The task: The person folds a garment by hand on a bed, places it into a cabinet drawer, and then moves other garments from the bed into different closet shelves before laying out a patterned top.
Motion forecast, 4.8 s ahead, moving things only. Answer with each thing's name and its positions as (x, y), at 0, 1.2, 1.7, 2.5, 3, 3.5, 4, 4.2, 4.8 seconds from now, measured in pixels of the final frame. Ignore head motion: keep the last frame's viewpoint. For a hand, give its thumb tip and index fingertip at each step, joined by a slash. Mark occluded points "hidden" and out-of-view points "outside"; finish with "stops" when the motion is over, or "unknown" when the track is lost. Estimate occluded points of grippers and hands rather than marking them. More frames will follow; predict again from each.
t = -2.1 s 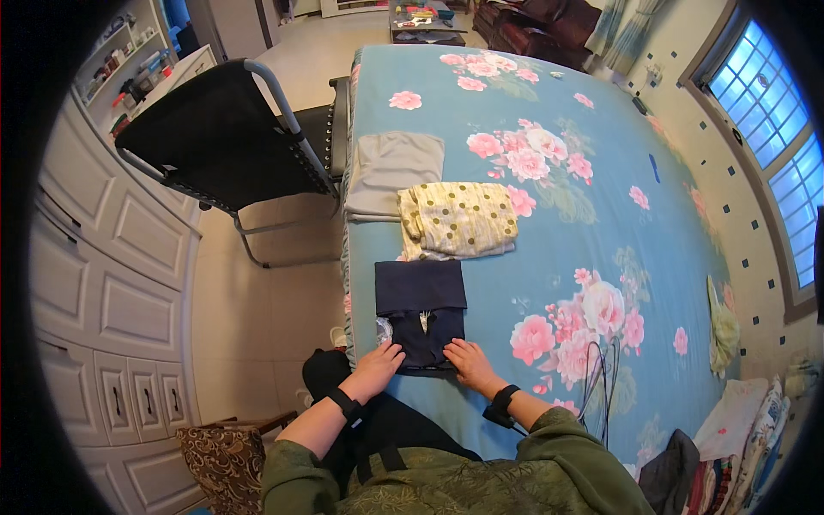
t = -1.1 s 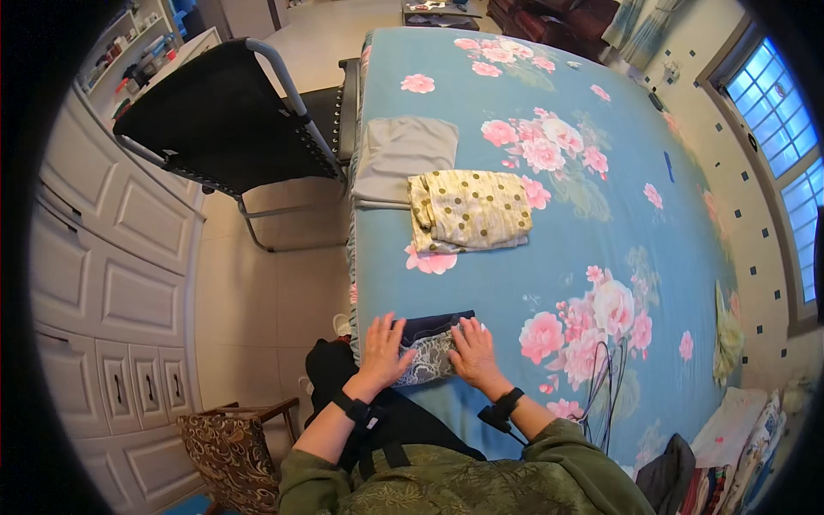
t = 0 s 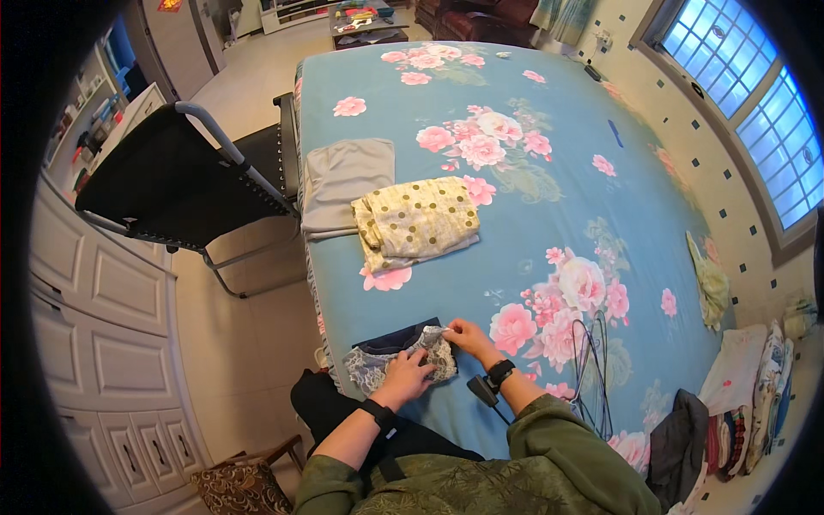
navy garment with white lace: (402, 357) (405, 359) (392, 366) (393, 366) (378, 379) (325, 390) (253, 396) (211, 393) (191, 373)
left hand: (429, 377)/(434, 365) (373, 357)/(364, 347) (369, 366)/(368, 354) (359, 374)/(353, 357) (335, 390)/(341, 377) (281, 405)/(290, 397) (241, 410)/(248, 408) (192, 408)/(194, 403) (186, 397)/(192, 392)
right hand: (445, 329)/(449, 329) (450, 340)/(455, 328) (432, 341)/(435, 333) (424, 345)/(419, 338) (413, 350)/(404, 340) (359, 356)/(354, 349) (260, 370)/(263, 374) (228, 365)/(233, 367) (201, 348)/(204, 340)

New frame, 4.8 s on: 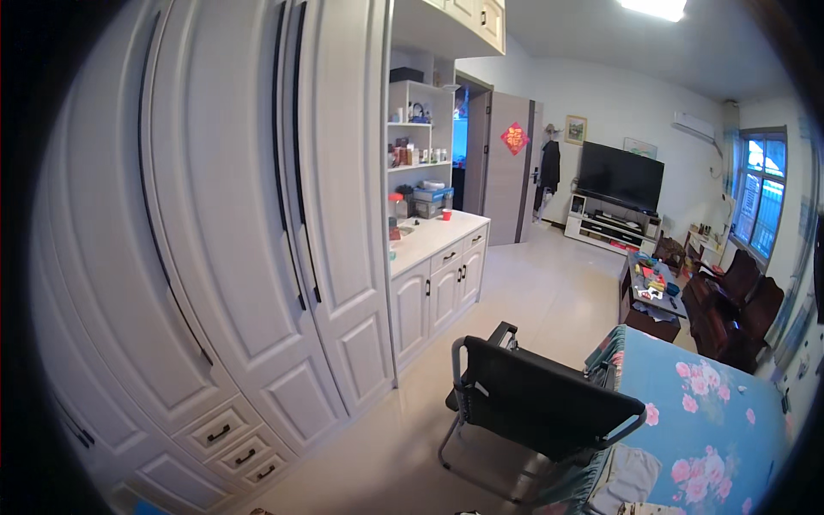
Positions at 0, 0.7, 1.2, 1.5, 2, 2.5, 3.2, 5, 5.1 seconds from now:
navy garment with white lace: outside outside (400, 499) (380, 458) (389, 407) (385, 360) (451, 311) (479, 265) (479, 267)
left hand: outside outside (371, 484)/(374, 486) (358, 448)/(363, 446) (382, 398)/(389, 393) (382, 348)/(389, 350) (453, 300)/(455, 311) (474, 265)/(475, 269) (472, 272)/(472, 273)
right hand: outside outside (428, 491)/(431, 479) (412, 453)/(423, 427) (410, 406)/(399, 382) (396, 358)/(394, 357) (452, 309)/(452, 311) (477, 260)/(477, 262) (476, 263)/(474, 265)

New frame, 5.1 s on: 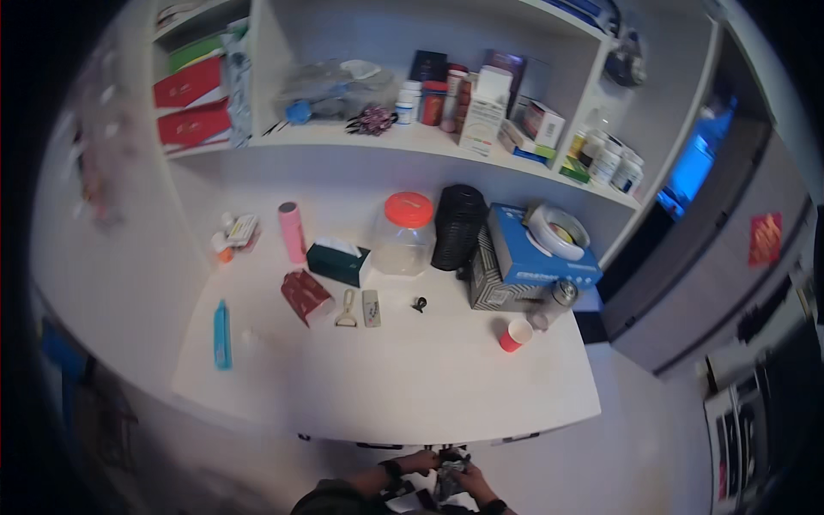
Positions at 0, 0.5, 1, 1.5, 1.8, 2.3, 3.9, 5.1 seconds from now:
navy garment with white lace: (451, 473) (452, 463) (451, 460) (449, 487) (434, 507) (419, 496) (398, 500) hidden
small white cabinet door: hidden hidden (396, 444) (371, 454) (362, 468) (357, 482) (322, 484) (322, 484)
left hand: (430, 466)/(434, 464) (425, 451)/(423, 439) (432, 444)/(426, 438) (429, 478)/(420, 473) (414, 510)/(400, 504) outside (398, 513)/(391, 506) outside
right hand: (447, 469)/(450, 461) (443, 463)/(444, 452) (449, 462)/(450, 453) (447, 482)/(448, 475) (429, 505)/(426, 499) (419, 490)/(420, 488) (412, 488)/(401, 478) (374, 485)/(371, 486)

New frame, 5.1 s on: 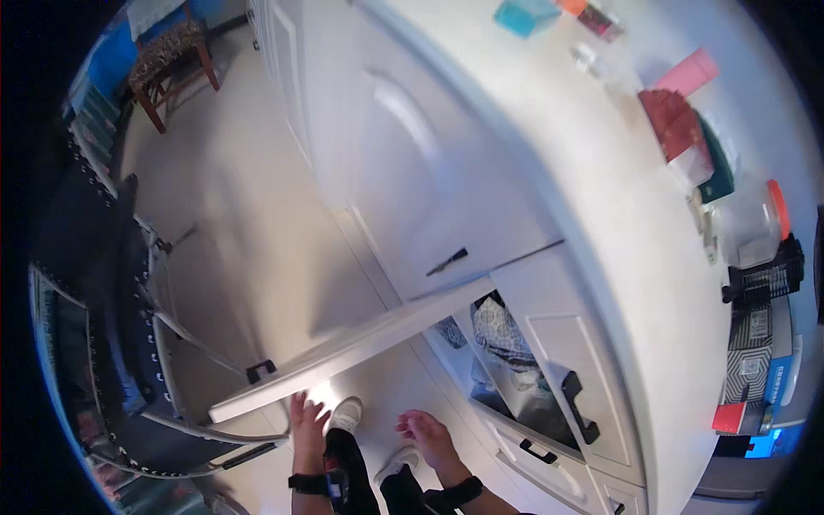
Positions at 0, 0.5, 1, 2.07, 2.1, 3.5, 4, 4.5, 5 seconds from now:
small white cabinet door: (354, 349) (366, 357) (458, 389) (486, 381) stops
left hand: (309, 403)/(295, 389) (279, 429)/(264, 415) (468, 514)/(462, 491) (522, 494)/(520, 479) (515, 507)/(514, 492) (114, 48)/(134, 46) unknown
right hand: (413, 418)/(405, 413) (336, 429)/(334, 403) (477, 497)/(479, 478) (528, 504)/(523, 488) outside/(522, 502) (112, 70)/(112, 81) (126, 39)/(123, 46) unknown

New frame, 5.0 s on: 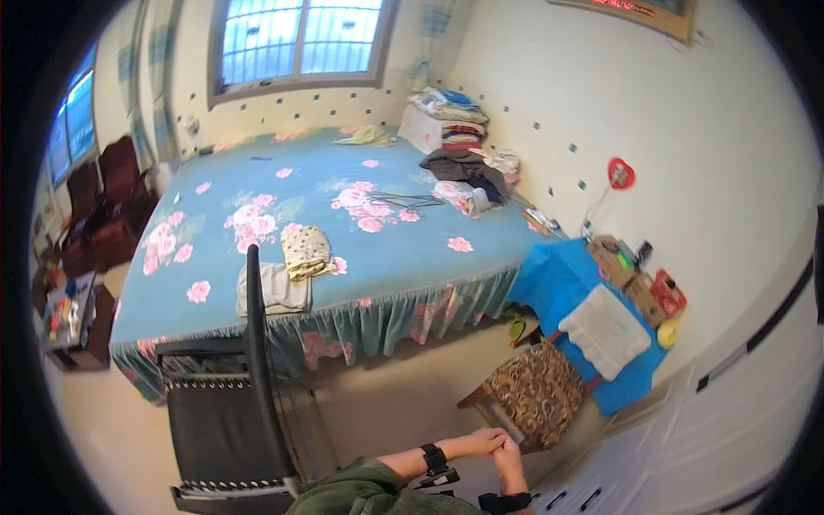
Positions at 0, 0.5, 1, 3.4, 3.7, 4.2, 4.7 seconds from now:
light gray garment: (277, 290) (277, 290) (277, 290) (332, 284) (347, 239) (384, 263) (367, 265)
left hand: (506, 435)/(508, 432) (487, 356)/(487, 359) (431, 325)/(435, 333) (325, 321)/(320, 320) (324, 259)/(316, 261) (378, 295)/(373, 300) (373, 295)/(370, 303)
right hand: (494, 434)/(491, 434) (480, 361)/(474, 362) (426, 340)/(419, 341) (371, 274)/(366, 276) (380, 233)/(372, 235) (422, 262)/(419, 265) (369, 271)/(369, 276)

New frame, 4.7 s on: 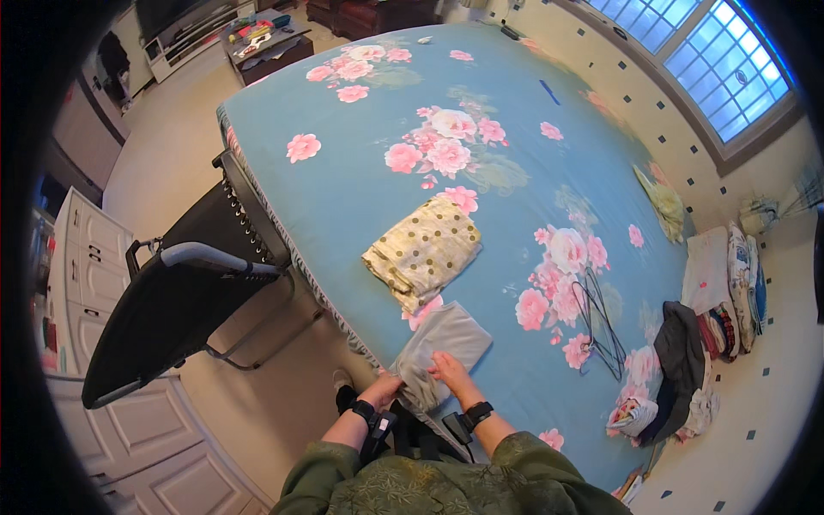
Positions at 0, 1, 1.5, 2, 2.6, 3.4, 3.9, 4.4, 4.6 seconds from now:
light gray garment: (440, 353) (452, 353) (377, 405) (212, 465) (134, 478) hidden hidden hidden hidden
left hand: (409, 373)/(405, 366) (421, 377)/(424, 362) (407, 411)/(409, 403) (303, 449)/(298, 435) (194, 466)/(194, 457) unknown
right hand: (437, 356)/(433, 356) (445, 387)/(443, 386) (408, 379)/(405, 376) (287, 421)/(292, 423) (194, 446)/(198, 450) unknown

